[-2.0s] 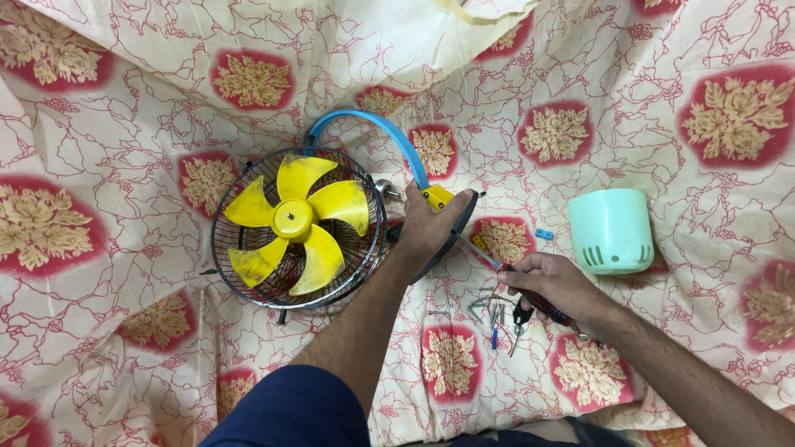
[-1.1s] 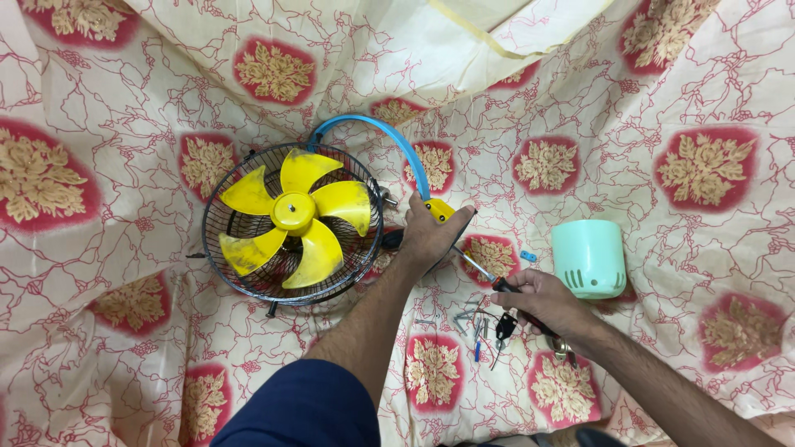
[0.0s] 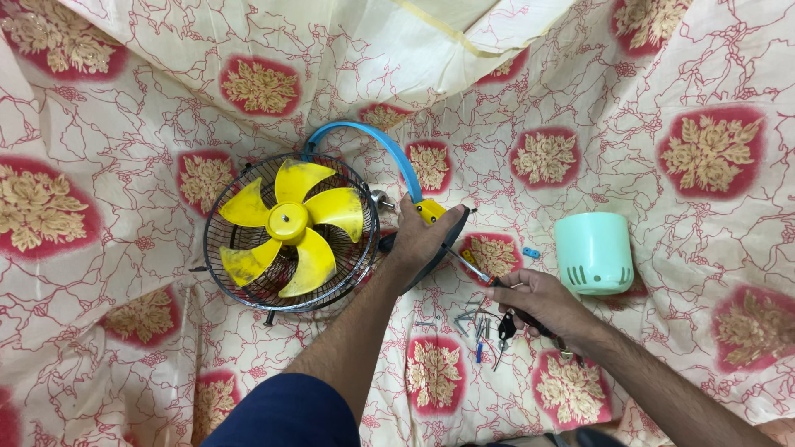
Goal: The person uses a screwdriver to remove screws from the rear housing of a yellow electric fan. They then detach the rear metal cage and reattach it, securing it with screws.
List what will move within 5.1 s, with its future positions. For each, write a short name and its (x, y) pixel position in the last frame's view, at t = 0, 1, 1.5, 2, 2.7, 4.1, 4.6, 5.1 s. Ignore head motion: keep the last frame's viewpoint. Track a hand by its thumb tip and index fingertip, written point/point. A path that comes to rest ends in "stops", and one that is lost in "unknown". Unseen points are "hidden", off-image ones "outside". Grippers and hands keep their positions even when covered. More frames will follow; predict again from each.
left hand: (460, 212)/(413, 196) (458, 207)/(410, 193) (454, 207)/(411, 192) (448, 209)/(417, 197) stops
right hand: (494, 294)/(499, 296) (501, 278)/(503, 309) (499, 282)/(491, 304) (496, 283)/(489, 305) (485, 290)/(494, 301) (480, 298)/(488, 300) stops

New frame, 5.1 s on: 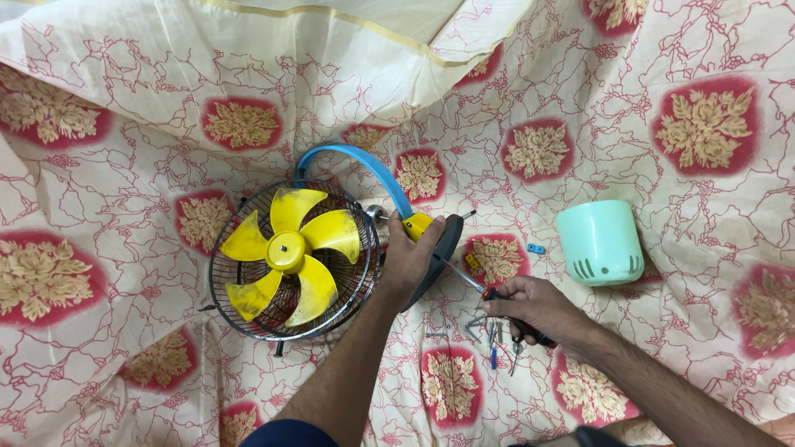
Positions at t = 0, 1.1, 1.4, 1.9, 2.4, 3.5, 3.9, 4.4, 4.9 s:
right hand: (487, 306)/(496, 307) (495, 295)/(506, 310) (488, 304)/(496, 310) (485, 302)/(490, 304) (489, 300)/(495, 301) (492, 302)/(501, 307) (499, 286)/(493, 314) (488, 291)/(494, 311) (486, 287)/(486, 308)

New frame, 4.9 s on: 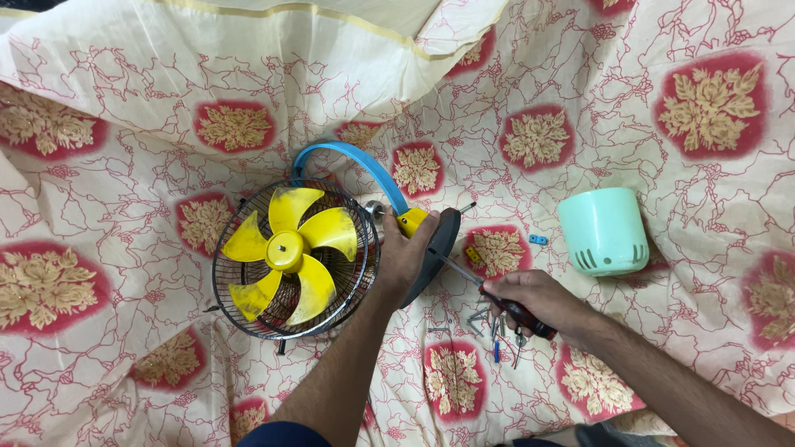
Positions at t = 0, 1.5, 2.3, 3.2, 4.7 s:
right hand: (489, 283)/(491, 304) (497, 284)/(508, 300) (489, 294)/(499, 305) stops

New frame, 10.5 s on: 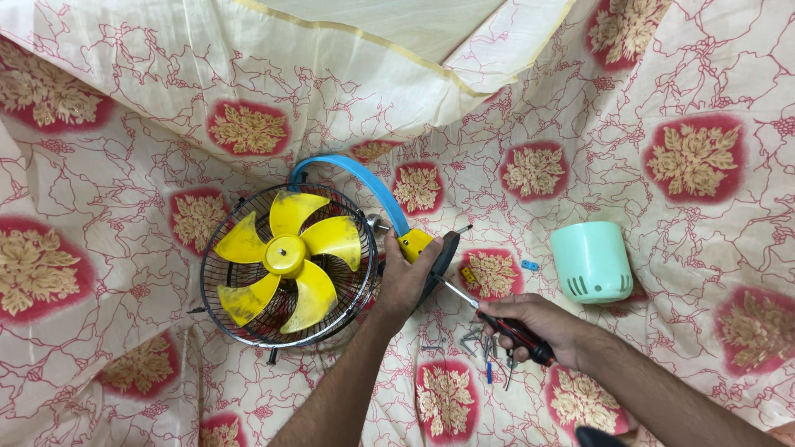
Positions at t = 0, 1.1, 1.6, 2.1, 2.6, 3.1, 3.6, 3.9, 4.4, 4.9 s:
red and black screwdriver: (493, 319) (489, 316) (490, 317) (505, 314) (485, 295) stops
left hand: (438, 241)/(407, 225) (441, 238)/(410, 224) (440, 236)/(411, 224) (442, 236)/(409, 223) (440, 237)/(400, 225) (417, 250)/(414, 244) (374, 396)/(314, 371) (398, 393)/(302, 381) (406, 400)/(306, 379) (400, 398)/(301, 375)
right hand: (484, 302)/(480, 323) (478, 321)/(485, 320) (480, 307)/(485, 323) (497, 325)/(499, 313) (505, 364)/(514, 315) (509, 369)/(515, 318) (465, 312)/(487, 270) (410, 318)/(436, 264) (395, 317)/(418, 279) (451, 321)/(467, 273)

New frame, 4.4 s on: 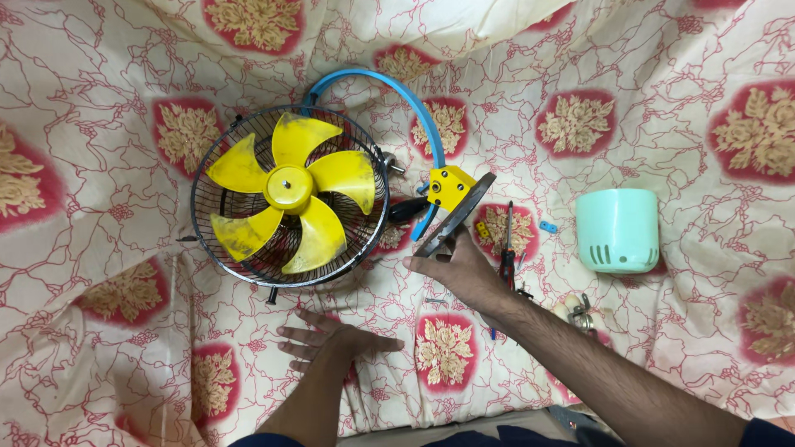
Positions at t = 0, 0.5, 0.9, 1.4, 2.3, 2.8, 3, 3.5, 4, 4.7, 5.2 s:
fan stand with blue arm, yellow bracket and black base: (450, 187) (447, 190) (447, 190) (447, 190) (448, 185) (436, 189) (419, 206) (436, 207) (442, 246) (459, 252) (467, 259)
left hand: (401, 344)/(299, 313) (395, 342)/(295, 308) (393, 337)/(291, 304) (394, 341)/(291, 313) (381, 328)/(287, 308) (246, 276)/(260, 279) (256, 276)/(269, 277) (257, 263)/(271, 264) (259, 269)/(276, 273) (336, 294)/(343, 293) (407, 270)/(412, 286)
right hand: (407, 263)/(432, 226) (461, 274)/(486, 225) (513, 259)/(528, 225) (509, 258)/(520, 225) (414, 228)/(425, 227) (424, 209)/(429, 214) (417, 208)/(409, 220) (423, 219)/(418, 229) (462, 247)/(447, 260) (485, 252)/(456, 275) (503, 263)/(477, 283)

